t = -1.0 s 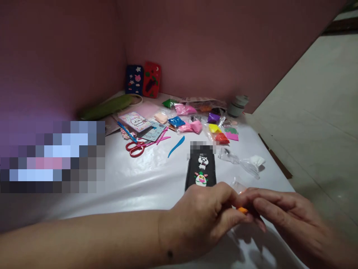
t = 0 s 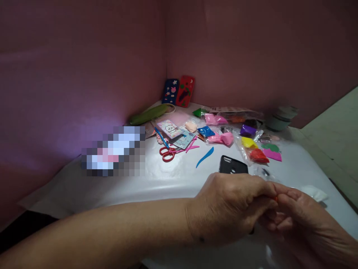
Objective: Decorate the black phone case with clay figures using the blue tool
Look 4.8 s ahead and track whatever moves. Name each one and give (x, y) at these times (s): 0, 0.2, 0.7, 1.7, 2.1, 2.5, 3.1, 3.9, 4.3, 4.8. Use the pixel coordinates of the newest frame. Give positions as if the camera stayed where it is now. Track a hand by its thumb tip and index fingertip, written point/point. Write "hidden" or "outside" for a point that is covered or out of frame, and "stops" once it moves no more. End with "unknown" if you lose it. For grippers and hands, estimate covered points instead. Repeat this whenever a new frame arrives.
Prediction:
small orange clay piece: (276, 199) hidden hidden (267, 189) (269, 191) (268, 192) (268, 193) (261, 193) (261, 190) (260, 190)
left hand: (277, 202)/(282, 209) (270, 201)/(276, 204) (265, 198)/(271, 198) (257, 189)/(264, 192) (258, 190)/(264, 188) (271, 201)/(276, 198) (266, 196)/(270, 196) (256, 189)/(262, 198) (258, 190)/(263, 199) (253, 186)/(261, 194)
right hand: (267, 195)/(259, 199) (264, 194)/(256, 198) (262, 190)/(253, 188) (262, 186)/(263, 193) (265, 186)/(266, 198) (263, 196)/(260, 204) (264, 195)/(260, 204) (257, 193)/(253, 199) (258, 195)/(253, 199) (259, 198)/(252, 195)

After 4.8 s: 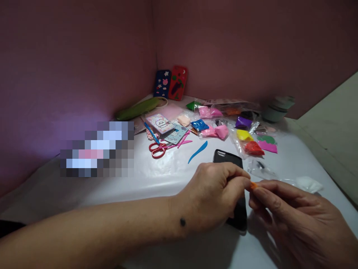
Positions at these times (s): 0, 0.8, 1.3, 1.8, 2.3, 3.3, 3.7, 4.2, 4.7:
small orange clay piece: (253, 185) (251, 185) (252, 188) (253, 188) (254, 188) (251, 188) (251, 190) (251, 191) (251, 192)
left hand: (245, 182)/(253, 190) (244, 182)/(247, 192) (247, 185)/(248, 195) (246, 187)/(248, 194) (247, 188)/(248, 196) (245, 184)/(245, 195) (245, 187)/(246, 197) stops
right hand: (252, 194)/(245, 191) (253, 191)/(245, 191) (253, 193)/(247, 199) (252, 195)/(246, 192) (251, 193)/(246, 189) (257, 187)/(248, 189) (253, 189)/(248, 190) (255, 197)/(249, 193) unknown

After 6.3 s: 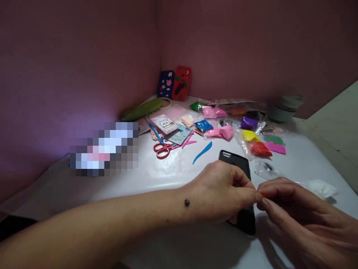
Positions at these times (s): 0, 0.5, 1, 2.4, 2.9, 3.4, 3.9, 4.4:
small orange clay piece: (260, 197) (260, 195) (260, 194) (260, 186) (263, 192) (259, 192) (259, 190) (230, 176)
left hand: (261, 200)/(255, 204) (258, 197)/(257, 203) (255, 194)/(258, 201) (251, 186)/(255, 196) (253, 193)/(257, 186) (253, 191)/(254, 195) (254, 191)/(255, 197) (231, 174)/(228, 178)

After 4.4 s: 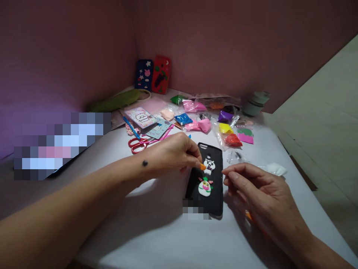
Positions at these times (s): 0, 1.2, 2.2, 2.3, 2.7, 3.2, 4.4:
small orange clay piece: (202, 167) (200, 158) (212, 172) (213, 173) (201, 144) (219, 147) (244, 156)
left hand: (203, 165)/(201, 169) (198, 159)/(198, 164) (215, 173)/(210, 175) (214, 173)/(210, 176) (198, 148)/(195, 153) (214, 150)/(210, 153) (204, 144)/(207, 145)
right hand: (226, 171)/(223, 176) (228, 170)/(225, 170) (227, 173)/(225, 172) (228, 173)/(225, 172) (231, 166)/(227, 168) (242, 156)/(238, 158) (239, 159)/(235, 162)

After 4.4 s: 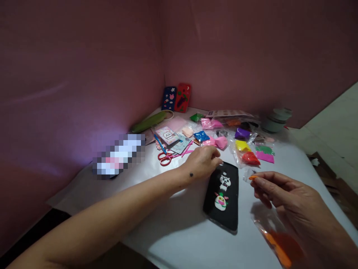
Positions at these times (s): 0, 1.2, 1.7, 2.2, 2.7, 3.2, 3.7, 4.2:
small orange clay piece: (253, 178) (232, 173) (232, 173) (231, 166) (231, 166) (231, 166) (231, 166) (235, 168)
black phone case with clay figures: (223, 196) (223, 196) (223, 196) (223, 196) (221, 189) (222, 184) (221, 191) (223, 191)
left hand: (220, 161)/(223, 162) (217, 162)/(219, 161) (218, 163)/(219, 161) (214, 162)/(216, 159) (215, 161)/(212, 171) (215, 158)/(213, 166) (221, 162)/(225, 162) (228, 165)/(231, 168)
right hand: (253, 178)/(250, 181) (236, 175)/(237, 178) (235, 173)/(235, 175) (242, 177)/(245, 175) (236, 173)/(236, 175) (234, 165)/(233, 162) (233, 176)/(228, 163) (235, 178)/(228, 160)

